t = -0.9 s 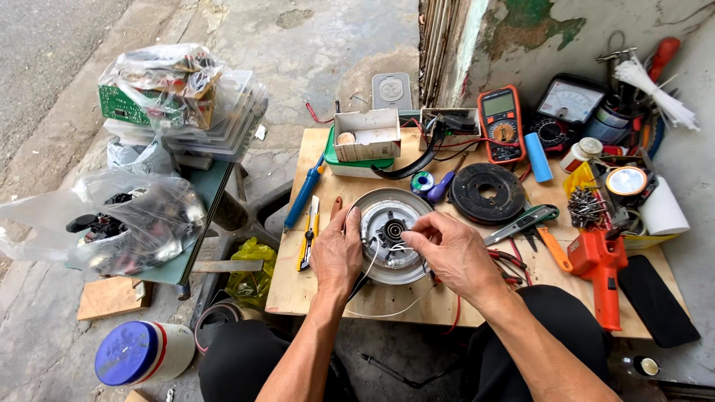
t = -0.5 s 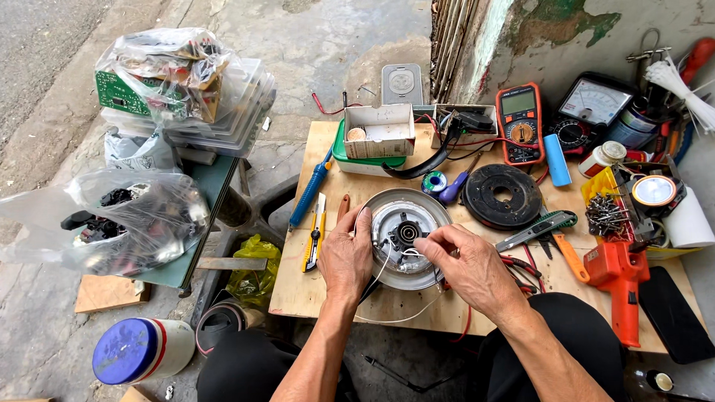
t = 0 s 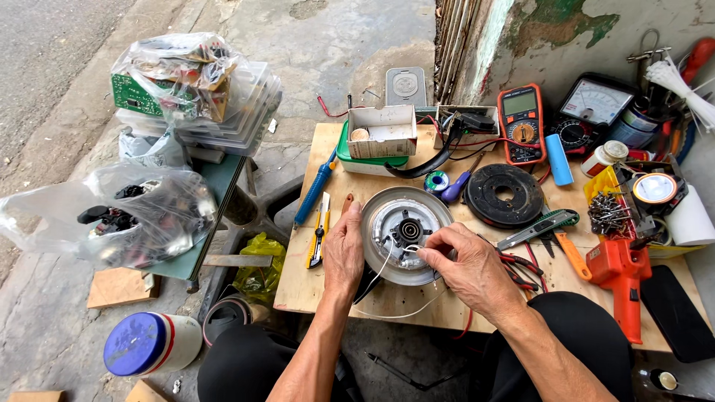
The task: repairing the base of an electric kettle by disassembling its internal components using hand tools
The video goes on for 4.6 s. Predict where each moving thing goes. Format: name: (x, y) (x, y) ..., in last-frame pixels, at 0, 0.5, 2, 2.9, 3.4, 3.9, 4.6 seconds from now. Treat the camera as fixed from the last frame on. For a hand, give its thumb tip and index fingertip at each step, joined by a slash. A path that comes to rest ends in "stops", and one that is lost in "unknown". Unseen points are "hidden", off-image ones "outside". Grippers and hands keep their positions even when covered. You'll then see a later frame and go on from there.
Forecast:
steel electric kettle with exposed base: (407, 234) (401, 224) (398, 224) (382, 219) (391, 220) stops
white kettle wires: (378, 275) (362, 275) (368, 273) (372, 269) (385, 269) (387, 269) (394, 250)
left hand: (355, 203)/(365, 205) (338, 317)/(331, 285) (348, 292)/(351, 290) (366, 300)/(365, 305) (378, 303)/(375, 307) (382, 307)/(379, 306) (405, 311)/(402, 313)
right hand: (422, 253)/(424, 251) (419, 244)/(421, 241) (423, 245)/(419, 244) (374, 271)/(383, 288) (393, 275)/(399, 280) (397, 272)/(402, 285) (398, 261)/(401, 265)

